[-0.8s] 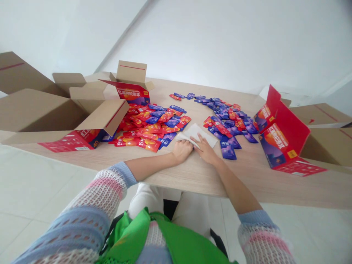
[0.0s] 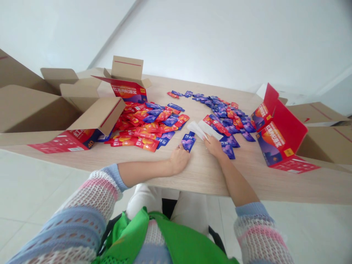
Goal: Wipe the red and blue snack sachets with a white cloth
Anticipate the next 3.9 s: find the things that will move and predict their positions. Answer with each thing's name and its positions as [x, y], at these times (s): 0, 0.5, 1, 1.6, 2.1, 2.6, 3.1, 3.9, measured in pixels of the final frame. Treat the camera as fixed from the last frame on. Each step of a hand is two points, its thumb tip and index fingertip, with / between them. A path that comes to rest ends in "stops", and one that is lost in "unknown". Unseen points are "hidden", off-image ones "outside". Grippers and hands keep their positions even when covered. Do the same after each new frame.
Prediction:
white cloth: [205, 131] [199, 137] [212, 132] [198, 144] [212, 138] [198, 141] [210, 140] [204, 141]
blue snack sachet: [188, 142] [189, 147] [198, 139] [196, 138] [195, 139] [195, 142] [196, 141] [194, 144]
left hand: [185, 154]/[185, 153] [188, 151]/[188, 151] [189, 149]/[193, 147] [188, 150]/[188, 151] [190, 149]/[193, 147] [190, 149]/[192, 149] [191, 148]/[195, 147] [189, 148]/[195, 148]
right hand: [204, 138]/[202, 132] [192, 146]/[190, 137] [213, 137]/[207, 127] [194, 146]/[192, 143] [208, 136]/[208, 133] [195, 141]/[196, 138] [201, 136]/[205, 136] [196, 143]/[193, 138]

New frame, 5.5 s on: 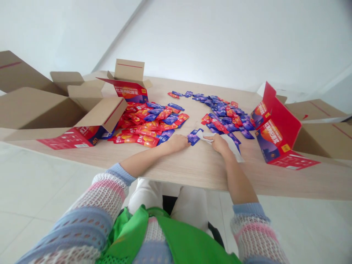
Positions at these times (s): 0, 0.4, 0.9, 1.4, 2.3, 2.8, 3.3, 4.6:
white cloth: [223, 143] [207, 142] [220, 140] [208, 141] [210, 141] [219, 143] [223, 143] [223, 144]
blue snack sachet: [194, 137] [194, 136] [195, 137] [193, 138] [196, 137] [189, 136] [177, 124] [150, 109]
left hand: [189, 144]/[186, 143] [188, 145]/[188, 145] [184, 144]/[190, 145] [186, 145]/[189, 145] [190, 145]/[188, 138] [183, 143]/[184, 140] [173, 131]/[174, 125] [148, 114]/[148, 112]
right hand: [214, 140]/[209, 136] [197, 143]/[190, 137] [212, 136]/[207, 131] [196, 141]/[192, 134] [194, 148]/[190, 143] [207, 142]/[204, 137] stops

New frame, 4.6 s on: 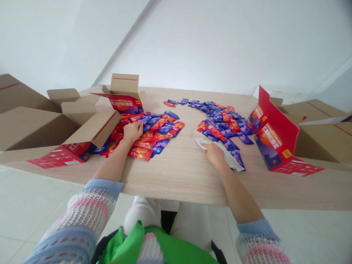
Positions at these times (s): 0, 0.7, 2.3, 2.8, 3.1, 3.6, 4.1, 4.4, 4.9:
white cloth: [221, 152] [208, 150] [213, 128] [212, 129] [206, 133] [192, 145] [193, 146] [191, 148] [209, 144]
red snack sachet: [216, 133] [216, 133] [199, 125] [190, 140] [185, 149] [181, 154] [179, 157] [185, 160] [185, 151]
left hand: [142, 125]/[142, 123] [155, 129]/[158, 129] [197, 127]/[195, 120] unknown
right hand: [205, 150]/[202, 144] [197, 149]/[195, 139] [216, 137]/[219, 131] [213, 137]/[219, 131] [207, 138]/[215, 130] [187, 151]/[189, 142] [184, 155]/[182, 147] [180, 157]/[178, 152] [198, 141]/[197, 139]

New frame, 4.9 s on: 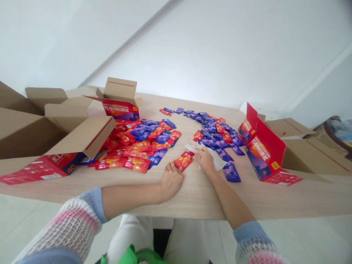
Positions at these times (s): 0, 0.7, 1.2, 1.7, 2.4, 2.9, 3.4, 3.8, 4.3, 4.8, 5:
white cloth: [207, 155] [204, 159] [207, 156] [207, 159] [199, 160] [208, 159] [201, 160] [208, 157] [203, 157] [214, 158] [215, 158]
left hand: [181, 175]/[178, 168] [187, 169]/[183, 167] [186, 170]/[183, 168] [186, 169]/[183, 167] [184, 168]/[182, 166] [185, 169]/[183, 165] stops
right hand: [197, 152]/[195, 149] [192, 158]/[188, 153] [198, 155]/[193, 150] [194, 156]/[190, 150] [184, 161]/[180, 158] [192, 154]/[189, 151] [189, 158]/[185, 154] [194, 153]/[190, 150] [191, 158]/[185, 155] [202, 152]/[198, 148] [203, 152]/[201, 147]

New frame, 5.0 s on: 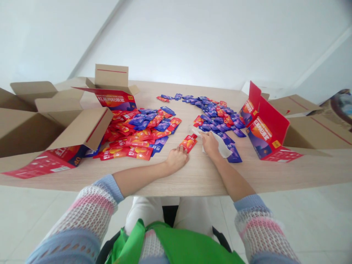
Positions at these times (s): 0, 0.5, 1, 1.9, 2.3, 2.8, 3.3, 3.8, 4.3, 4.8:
white cloth: [215, 142] [204, 145] [213, 142] [213, 142] [202, 144] [212, 142] [208, 144] [204, 143] [211, 144] [203, 148]
right hand: [203, 137]/[200, 133] [190, 145]/[185, 143] [199, 136]/[197, 132] [200, 136]/[197, 132] [187, 145]/[183, 142] [199, 137]/[197, 133] [193, 141]/[191, 136] [193, 142]/[190, 137] [198, 139]/[197, 136] [186, 146]/[185, 143]

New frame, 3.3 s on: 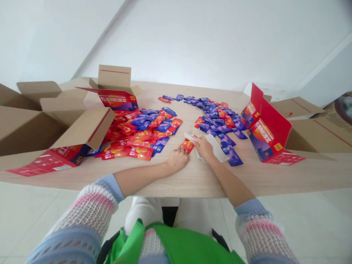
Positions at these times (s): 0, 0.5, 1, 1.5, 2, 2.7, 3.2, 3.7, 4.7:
white cloth: [209, 146] [205, 144] [212, 146] [204, 150] [217, 148] [204, 149] [219, 148] [199, 149] [199, 148]
red snack sachet: [188, 146] [187, 147] [189, 145] [188, 151] [194, 148] [188, 147] [188, 142] [178, 152] [180, 151]
left hand: [188, 156]/[185, 154] [187, 157]/[186, 155] [187, 157]/[184, 157] [186, 157]/[185, 158] [189, 157]/[186, 155] [191, 157]/[185, 142] [181, 149]/[181, 146] stops
right hand: [195, 142]/[193, 137] [195, 143]/[191, 138] [199, 141]/[199, 137] [188, 148]/[187, 144] [203, 140]/[203, 139] [191, 154]/[187, 153] [205, 142]/[204, 140] [185, 152]/[181, 146] [185, 150]/[180, 143]

